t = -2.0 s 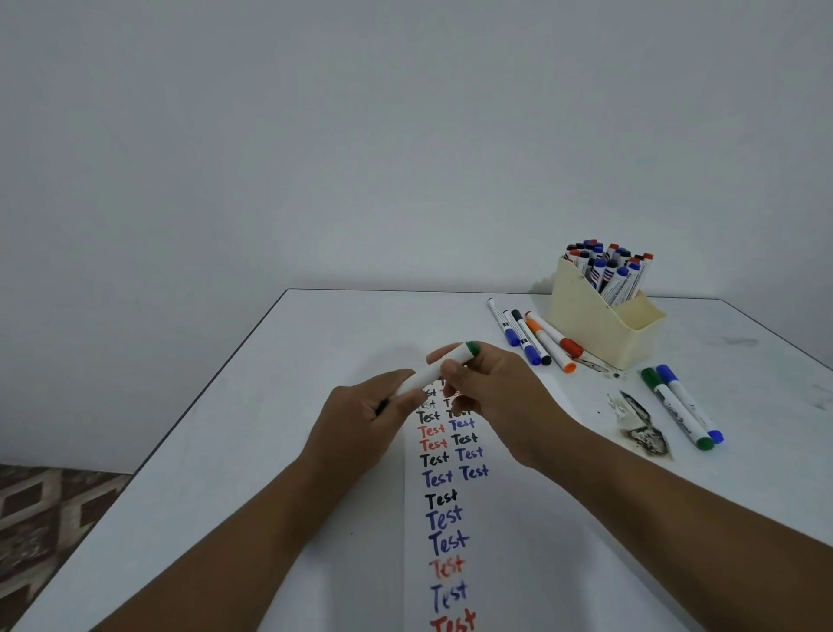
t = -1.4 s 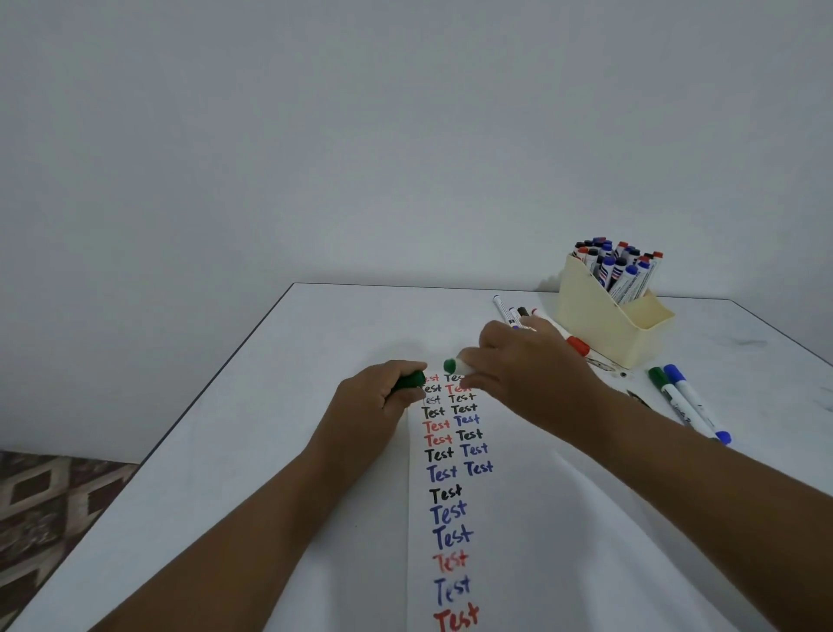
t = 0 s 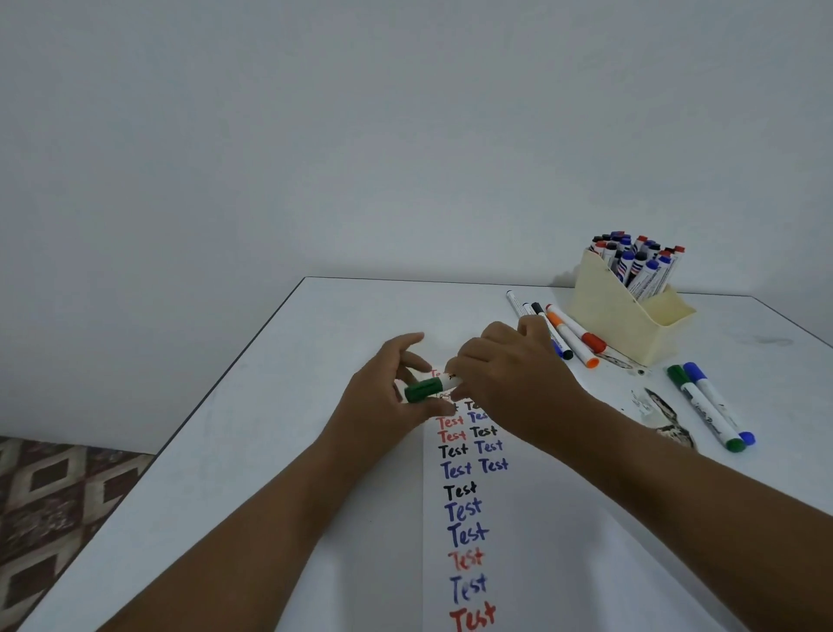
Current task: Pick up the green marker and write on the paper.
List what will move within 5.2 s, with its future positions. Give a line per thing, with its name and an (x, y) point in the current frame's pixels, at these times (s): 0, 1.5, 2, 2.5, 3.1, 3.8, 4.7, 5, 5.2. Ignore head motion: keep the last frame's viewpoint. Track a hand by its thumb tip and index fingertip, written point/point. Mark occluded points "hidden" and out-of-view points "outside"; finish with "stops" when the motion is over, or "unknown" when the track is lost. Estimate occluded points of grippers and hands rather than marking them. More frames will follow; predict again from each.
green marker: (449, 382) (560, 436) (567, 434) (571, 434) (579, 428) (524, 380) (534, 368) (523, 375) (493, 385)
left hand: (456, 409)/(426, 339) (457, 421)/(458, 388) (458, 420)/(457, 388) (457, 422)/(455, 389) (457, 421)/(457, 388) (462, 425)/(449, 354) (440, 393)/(444, 336) (443, 398)/(445, 340) (446, 400)/(451, 342)
right hand: (457, 394)/(460, 372) (495, 454)/(518, 456) (504, 449)/(525, 454) (510, 449)/(534, 455) (523, 452)/(545, 456) (520, 401)/(516, 378) (512, 376)/(517, 363) (502, 387)/(507, 370) (483, 398)/(488, 379)

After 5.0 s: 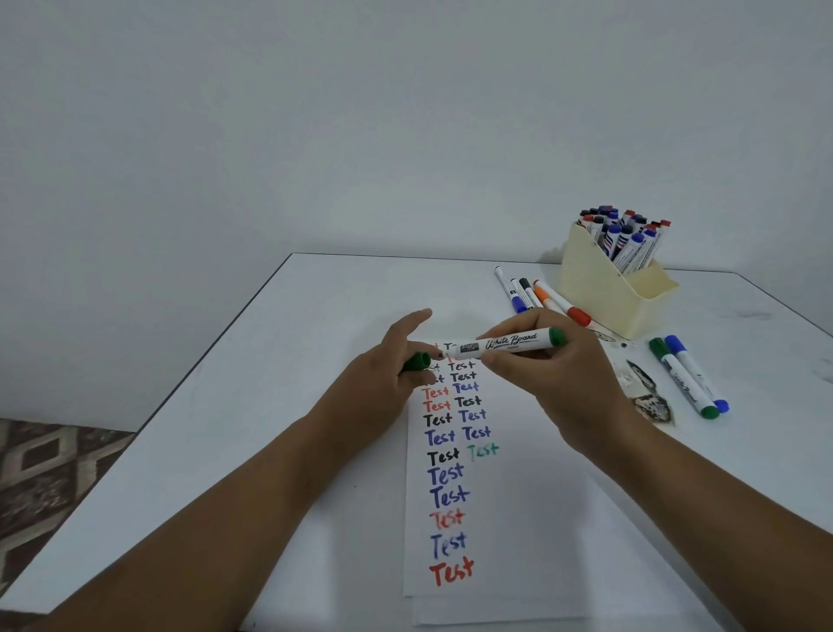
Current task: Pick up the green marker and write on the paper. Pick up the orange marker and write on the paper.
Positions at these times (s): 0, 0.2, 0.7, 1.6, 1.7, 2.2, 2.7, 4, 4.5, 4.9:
green marker: (505, 344) (476, 355) (448, 357) (646, 190) (657, 184) (642, 180) (627, 236) hidden (615, 242) (615, 242)
orange marker: (547, 300) (547, 300) (547, 300) (547, 300) (547, 300) (547, 300) (547, 300) (590, 273) (435, 321) (439, 315)
left hand: (428, 369)/(430, 311) (431, 371)/(435, 313) (422, 367)/(431, 319) (445, 381)/(430, 339) (446, 381)/(430, 340) (446, 381)/(430, 340) (446, 380)/(429, 338) (449, 374)/(422, 316) (419, 346)/(426, 336) (430, 347)/(425, 322)
right hand: (484, 355)/(489, 339) (465, 367)/(471, 348) (430, 368)/(437, 348) (647, 181)/(667, 148) (661, 175)/(681, 135) (648, 172)/(655, 137) (628, 221)/(624, 217) (597, 265)/(583, 243) (447, 324)/(445, 299) (445, 300)/(438, 302)

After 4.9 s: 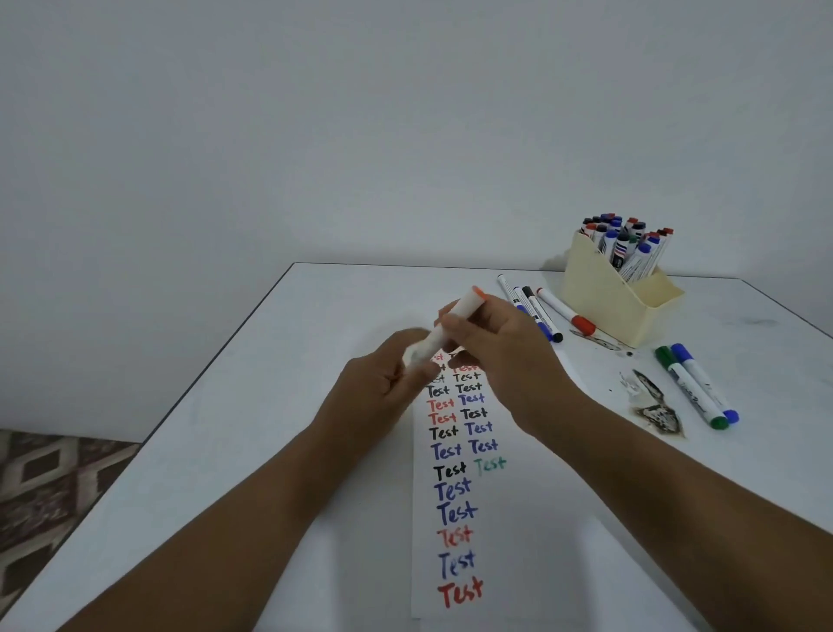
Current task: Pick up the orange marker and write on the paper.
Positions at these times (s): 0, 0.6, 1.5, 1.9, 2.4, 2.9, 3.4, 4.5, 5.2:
orange marker: (444, 331) (447, 362) (437, 371) (432, 372) (431, 381) (522, 350) (546, 414) (540, 422) (548, 418)
left hand: (434, 360)/(429, 335) (431, 376)/(429, 328) (425, 374)/(426, 312) (416, 387)/(426, 331) (427, 399)/(428, 341) (452, 408)/(431, 336) (448, 409)/(435, 363) stops
right hand: (449, 313)/(442, 315) (465, 372)/(467, 351) (455, 385)/(442, 358) (442, 381)/(428, 348) (438, 387)/(426, 355) (476, 359)/(508, 345) (485, 444)/(499, 437) (488, 444)/(508, 448) (500, 441)/(520, 448)

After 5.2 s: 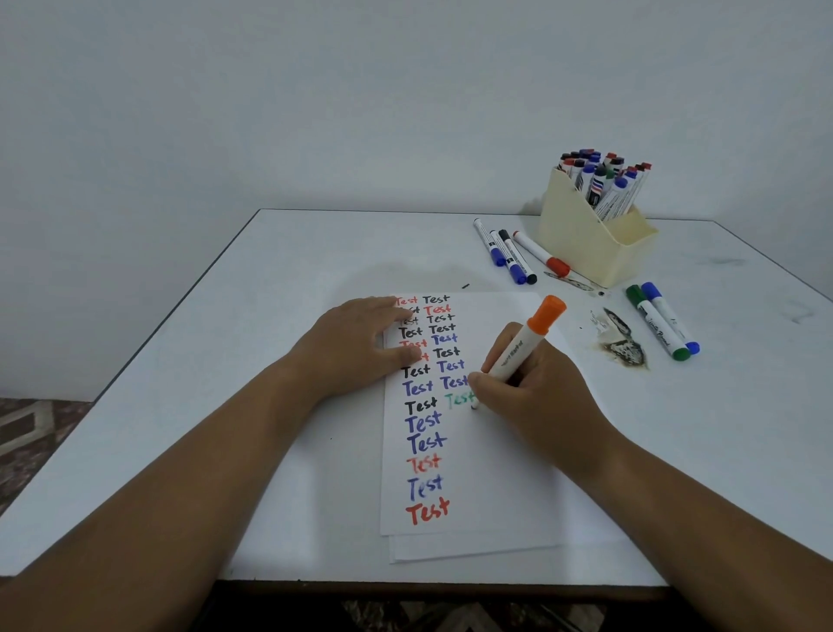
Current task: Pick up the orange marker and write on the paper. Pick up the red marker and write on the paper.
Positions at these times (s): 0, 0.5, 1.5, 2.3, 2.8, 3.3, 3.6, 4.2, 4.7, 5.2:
orange marker: (518, 351) (518, 347) (432, 295) (441, 286) (449, 315) (589, 275) (718, 279) (706, 298) (694, 300) (680, 303)
left hand: (421, 349)/(409, 310) (423, 350)/(411, 304) (422, 325)/(421, 278) (398, 315)/(403, 307) (395, 325)/(401, 329) (433, 347)/(417, 285) (435, 352)/(425, 304) stops
right hand: (470, 374)/(489, 378) (472, 369)/(487, 360) (471, 309)/(483, 307) (433, 304)/(445, 288) (436, 327)/(444, 317) (557, 296)/(561, 304) (678, 300)/(689, 322) (671, 305)/(666, 319) (611, 282)/(607, 280) (559, 263)/(557, 264)

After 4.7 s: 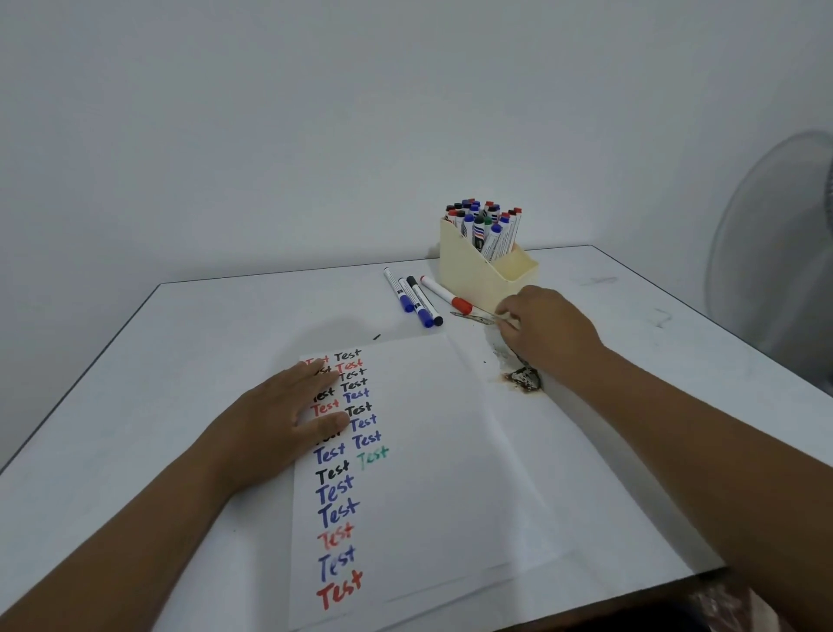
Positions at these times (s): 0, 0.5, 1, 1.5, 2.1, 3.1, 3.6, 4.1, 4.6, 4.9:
red marker: (446, 295) (442, 292) (402, 278) (243, 343) (304, 344) (342, 359) (343, 380) (390, 352) (423, 400) (418, 410)
left hand: (343, 415)/(335, 366) (343, 414)/(332, 362) (327, 388)/(324, 361) (255, 350)/(279, 359) (289, 366)/(299, 376) (307, 384)/(310, 361) (309, 395)/(315, 377) (347, 429)/(320, 346) (343, 437)/(342, 382) (342, 439)/(343, 383)
right hand: (502, 317)/(500, 315) (460, 303)/(460, 303) (428, 308)/(426, 303) (290, 360)/(302, 342) (294, 324)/(296, 332) (349, 366)/(355, 351) (366, 381)/(357, 374) (352, 394)/(378, 368) (369, 439)/(385, 438) (362, 451)/(382, 454)

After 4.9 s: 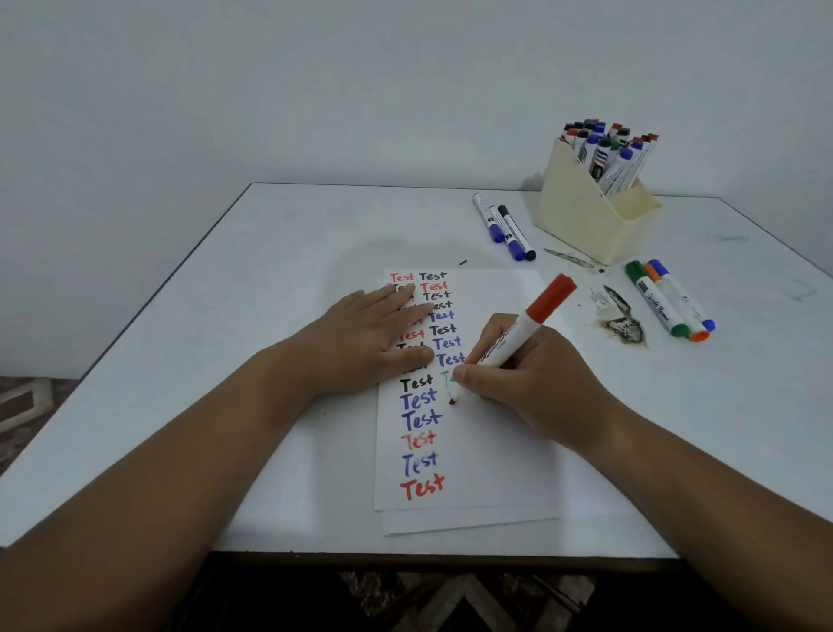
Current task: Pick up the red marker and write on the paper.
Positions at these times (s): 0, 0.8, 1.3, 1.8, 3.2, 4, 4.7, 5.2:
red marker: (515, 336) (521, 331) (512, 329) (512, 325) (522, 325) (546, 305) (451, 311) (495, 242)
left hand: (428, 352)/(430, 301) (429, 352)/(431, 301) (429, 351)/(430, 299) (431, 351)/(430, 300) (431, 353)/(432, 300) (433, 355)/(431, 299) (434, 321)/(430, 300) (413, 298)/(412, 247)
right hand: (453, 364)/(473, 371) (454, 356)/(468, 358) (448, 366)/(474, 364) (447, 361)/(470, 360) (466, 366)/(496, 367) (482, 329)/(502, 304) (474, 315)/(476, 308) (462, 268)/(479, 240)

